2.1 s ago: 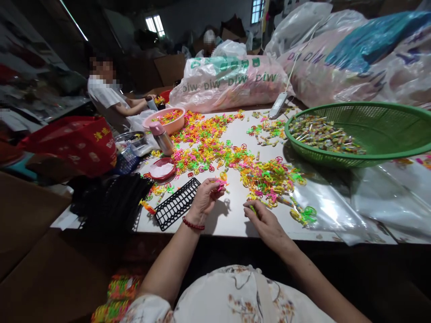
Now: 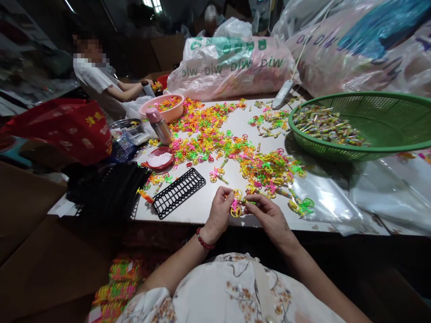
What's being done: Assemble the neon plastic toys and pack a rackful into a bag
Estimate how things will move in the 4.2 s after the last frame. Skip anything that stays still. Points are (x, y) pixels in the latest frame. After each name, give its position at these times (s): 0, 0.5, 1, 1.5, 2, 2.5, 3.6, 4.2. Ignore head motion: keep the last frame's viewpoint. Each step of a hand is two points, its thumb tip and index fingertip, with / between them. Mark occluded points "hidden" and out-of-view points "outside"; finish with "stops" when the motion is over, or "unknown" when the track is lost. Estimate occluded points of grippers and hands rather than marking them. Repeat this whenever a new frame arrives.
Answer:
yellow-green candy tube: (249, 204) (242, 204) (239, 209) hidden hidden hidden hidden hidden
left hand: (236, 192)/(233, 195) (235, 191)/(232, 196) (235, 192)/(232, 198) (187, 176)/(190, 177) (162, 181)/(161, 176) (220, 184)/(226, 177) (209, 159)/(206, 157) (225, 168)/(223, 175)
right hand: (247, 204)/(245, 199) (244, 207)/(241, 203) (243, 218)/(230, 215) (269, 195)/(267, 184) (228, 166)/(225, 167) (231, 156)/(230, 159) (243, 192)/(240, 190) (243, 194)/(239, 188)

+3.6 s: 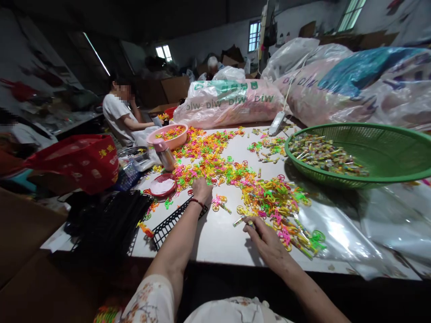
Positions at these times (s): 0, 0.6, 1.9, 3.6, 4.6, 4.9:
white-tipped candy tube: (240, 220) (240, 223) (253, 230) hidden hidden hidden
toy bicycle with red wheels: hidden (225, 207) (244, 225) (231, 228) stops
left hand: (211, 186)/(208, 184) (227, 198)/(226, 205) (237, 220)/(238, 228) (220, 215)/(223, 215) (226, 227)/(224, 223) (217, 224)/(225, 228)
right hand: (247, 225)/(244, 222) (247, 228)/(242, 220) (251, 227)/(253, 242) (221, 184)/(220, 185) (249, 235)/(245, 229) (247, 233)/(244, 227)

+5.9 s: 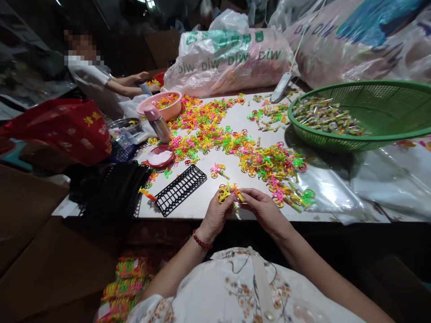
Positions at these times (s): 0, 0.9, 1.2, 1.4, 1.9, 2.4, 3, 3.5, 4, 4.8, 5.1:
yellow toy bicycle: (225, 193) (232, 197) (232, 200) (231, 201) (232, 205) (235, 208) (234, 209) (237, 206) hidden hidden hidden
orange-tipped candy tube: (239, 196) (241, 209) (239, 213) (238, 211) (238, 211) (240, 215) (241, 218) (243, 217) hidden hidden hidden
left hand: (233, 194)/(234, 190) (237, 198)/(234, 201) (233, 196)/(232, 203) (233, 196)/(233, 203) (234, 198)/(235, 205) (231, 201)/(233, 208) (231, 203)/(233, 211) (229, 194)/(236, 199) (231, 196)/(228, 192) (219, 188)/(225, 186) (214, 156)/(212, 149)
right hand: (242, 194)/(238, 192) (242, 198)/(238, 195) (241, 200)/(237, 197) (240, 198)/(236, 199) (237, 202)/(235, 200) (237, 202)/(235, 202) (234, 203)/(234, 206) (241, 195)/(239, 195) (274, 171)/(277, 158) unknown

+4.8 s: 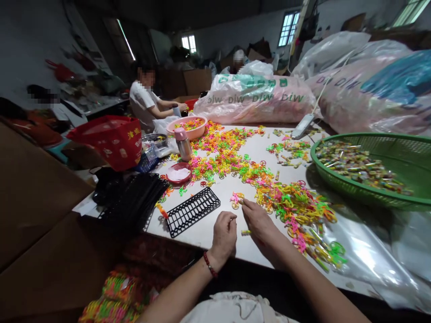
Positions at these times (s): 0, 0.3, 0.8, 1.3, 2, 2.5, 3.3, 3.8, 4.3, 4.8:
green and yellow toy bicycle: hidden hidden hidden hidden (231, 173) (231, 175) (243, 235) (249, 249) (248, 254) (247, 248)
handful of candy tubes: hidden hidden hidden hidden (279, 158) (271, 201) (260, 238) (262, 250) (274, 279) (255, 255)
left hand: (232, 218)/(239, 218) (231, 183)/(230, 175) (232, 182)/(233, 178) unknown

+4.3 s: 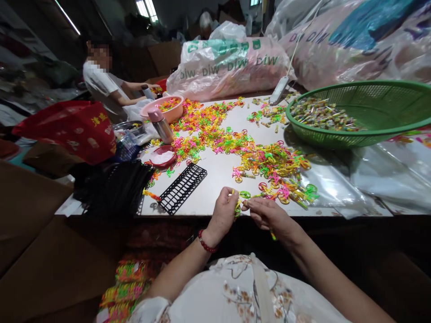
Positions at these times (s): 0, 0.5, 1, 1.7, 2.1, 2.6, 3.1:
handful of candy tubes: (259, 220) (242, 207) (270, 183) (257, 212) (261, 206) (242, 202) (242, 200)
green and yellow toy bicycle: hidden hidden hidden (207, 159) (239, 190) (233, 196) (235, 196)
left hand: (239, 191)/(238, 197) (236, 189)/(236, 196) (200, 161)/(200, 159) (204, 156)/(210, 157) (234, 191)/(240, 195) (235, 184)/(232, 187) (232, 185)/(231, 188)
right hand: (247, 201)/(244, 211) (239, 204)/(246, 217) (261, 182)/(259, 182) (243, 196)/(238, 196) (249, 184)/(249, 189) (239, 205)/(233, 197) (239, 198)/(241, 202)

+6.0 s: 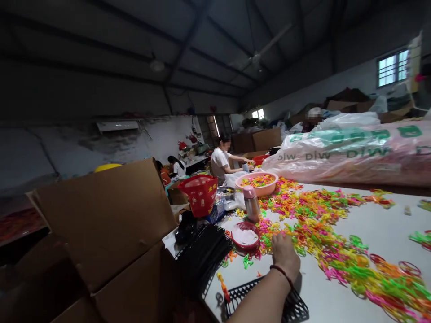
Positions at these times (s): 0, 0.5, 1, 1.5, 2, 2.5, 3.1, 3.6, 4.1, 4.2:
pink toy bicycle: hidden (301, 248) (337, 322) outside outside outside hidden hidden hidden hidden
green toy bicycle: hidden hidden hidden hidden hidden hidden hidden hidden (317, 278) (324, 293)
left hand: (295, 250)/(294, 242) (307, 250)/(296, 245) (342, 318)/(338, 320) outside outside outside (300, 269)/(297, 261) (300, 266)/(302, 260) (316, 277)/(311, 267) (327, 299)/(319, 283)

